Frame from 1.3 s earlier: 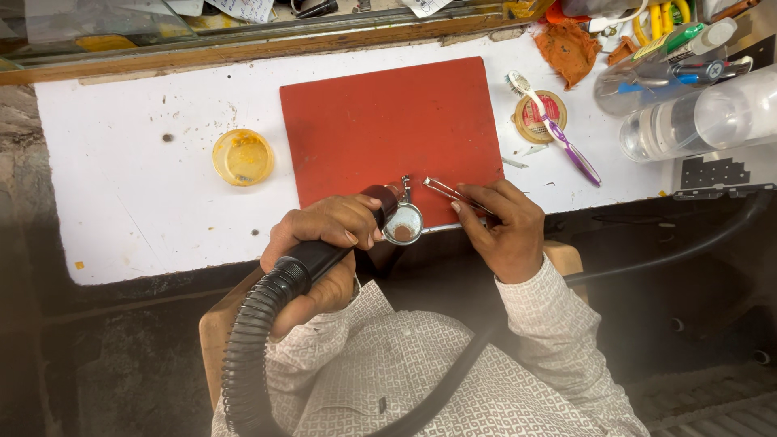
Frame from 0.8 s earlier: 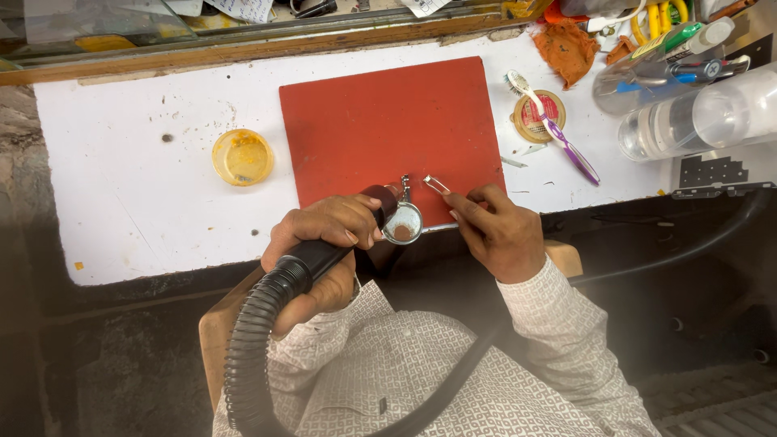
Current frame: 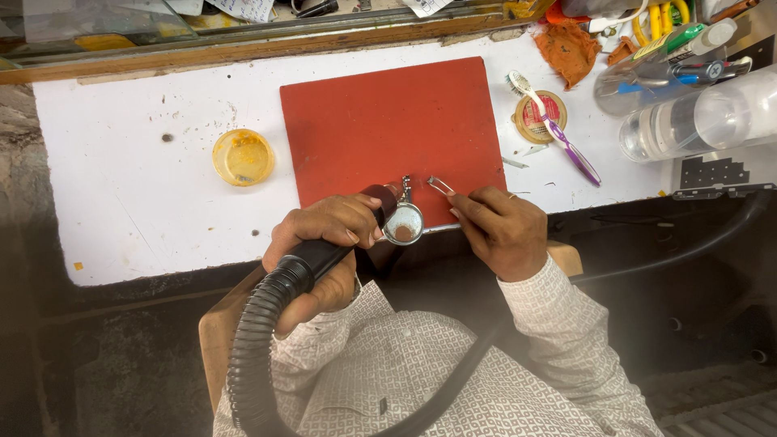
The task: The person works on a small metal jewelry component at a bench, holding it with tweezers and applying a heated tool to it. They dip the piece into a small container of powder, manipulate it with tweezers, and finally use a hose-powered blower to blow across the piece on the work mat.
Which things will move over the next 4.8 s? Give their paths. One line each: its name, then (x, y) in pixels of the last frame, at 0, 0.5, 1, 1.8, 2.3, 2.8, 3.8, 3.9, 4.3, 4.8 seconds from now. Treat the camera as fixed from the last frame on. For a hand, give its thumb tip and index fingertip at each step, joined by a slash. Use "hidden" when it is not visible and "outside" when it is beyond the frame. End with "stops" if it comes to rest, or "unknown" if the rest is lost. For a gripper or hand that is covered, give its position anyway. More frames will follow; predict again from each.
right hand: (456, 207)/(454, 194) (459, 207)/(455, 194) (465, 204)/(457, 193) (459, 207)/(455, 195) (461, 207)/(454, 194) (470, 203)/(459, 193) (475, 199)/(463, 192) (474, 199)/(464, 191) (474, 203)/(473, 188) (466, 224)/(464, 203)

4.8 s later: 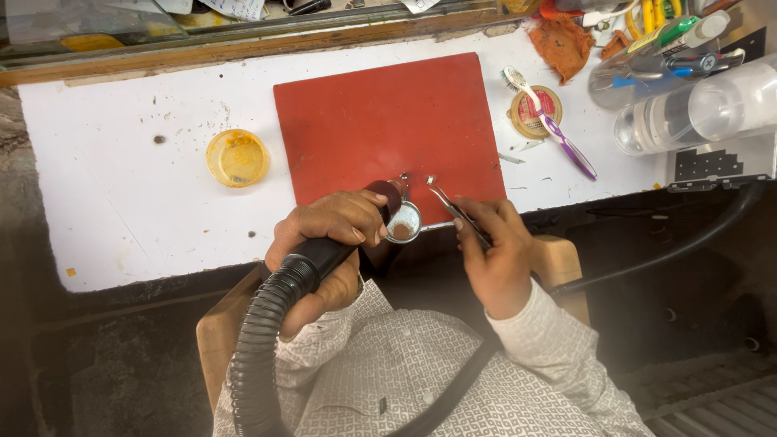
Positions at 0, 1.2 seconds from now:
metal tweezers: (456, 211) (464, 197)

